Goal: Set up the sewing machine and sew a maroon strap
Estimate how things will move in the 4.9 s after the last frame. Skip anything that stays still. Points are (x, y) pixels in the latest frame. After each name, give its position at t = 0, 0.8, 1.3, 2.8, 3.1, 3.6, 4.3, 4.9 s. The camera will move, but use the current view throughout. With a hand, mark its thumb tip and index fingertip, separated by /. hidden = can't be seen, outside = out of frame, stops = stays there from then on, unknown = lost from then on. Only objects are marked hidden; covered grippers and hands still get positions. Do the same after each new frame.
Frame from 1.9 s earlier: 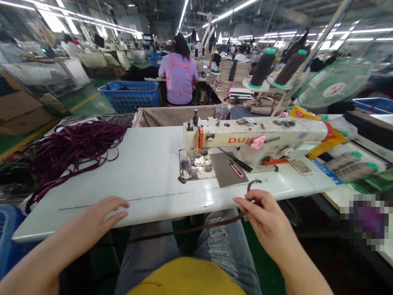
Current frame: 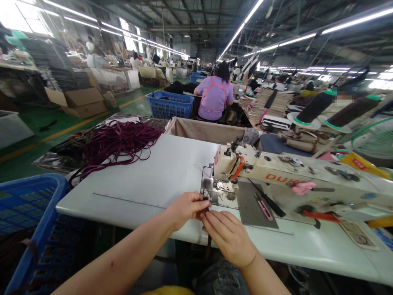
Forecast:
dark maroon-brown strap: (209, 238) (208, 224) (207, 224) (207, 221) (209, 222) (209, 222) (210, 220) (207, 216)
left hand: (213, 203)/(207, 204) (211, 180)/(210, 180) (212, 178)/(211, 179) unknown
right hand: (210, 229)/(201, 218) (213, 204)/(210, 195) (216, 203)/(213, 195) (216, 203)/(213, 196) stops

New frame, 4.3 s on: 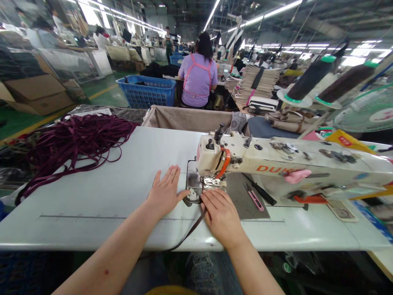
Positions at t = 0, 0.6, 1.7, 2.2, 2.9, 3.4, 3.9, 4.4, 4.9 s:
dark maroon-brown strap: (196, 224) (194, 219) (208, 229) (210, 229) (195, 192) (197, 195) (205, 193) (203, 191) (199, 187)
right hand: (204, 204)/(199, 196) (203, 205)/(199, 198) (200, 215)/(194, 205) (201, 212)/(194, 201) (201, 214)/(196, 203) (203, 214)/(197, 202) (207, 212)/(198, 201) stops

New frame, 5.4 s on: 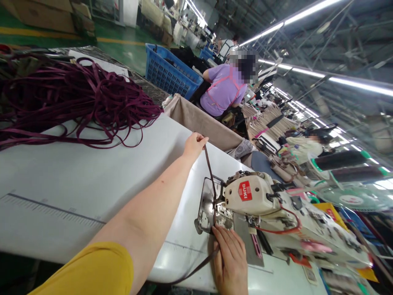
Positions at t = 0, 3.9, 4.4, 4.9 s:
dark maroon-brown strap: (214, 209) (218, 174) (217, 174) (217, 194)
small silver-gray lighter: hidden (194, 92) (190, 91) (193, 144)
left hand: (208, 138)/(204, 140) (212, 108)/(205, 107) (208, 103)/(200, 104) (198, 131)/(193, 131)

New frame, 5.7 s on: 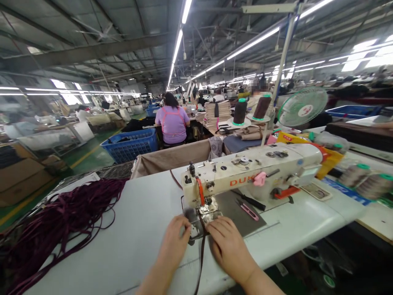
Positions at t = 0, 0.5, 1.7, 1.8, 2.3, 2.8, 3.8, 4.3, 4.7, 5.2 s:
dark maroon-brown strap: (203, 229) (204, 238) (203, 233) (202, 233) (201, 229) (202, 239) stops
pink thread snips: (249, 211) (249, 211) (242, 206) (242, 207) (242, 206) (241, 214) (233, 232) (218, 221) (213, 224) (212, 221)
small silver-gray lighter: (182, 231) hidden (193, 257) (193, 258) (190, 248) (187, 238) hidden hidden (182, 224) (181, 220)
left hand: (189, 225)/(190, 227) (201, 250)/(201, 249) (198, 251)/(200, 252) (199, 252)/(200, 253) (205, 256)/(201, 249) (190, 236)/(194, 234) (193, 202)/(197, 204) (201, 205)/(201, 205) (197, 208)/(198, 220) (195, 213)/(200, 216)
right hand: (216, 236)/(204, 229) (237, 215)/(233, 213) (242, 206)/(241, 202) (244, 208)/(243, 204) (245, 205)/(245, 204) (243, 213)/(241, 216) (226, 235)/(228, 237) (216, 225)/(220, 233) (213, 225)/(212, 231) unknown

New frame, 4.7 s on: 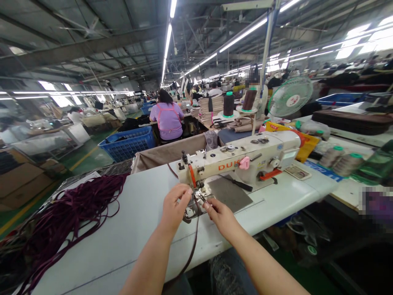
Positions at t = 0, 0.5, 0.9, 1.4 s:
left hand: (189, 189)/(191, 198) (188, 193)/(193, 196) (188, 200)/(191, 203) (185, 194)/(187, 195)

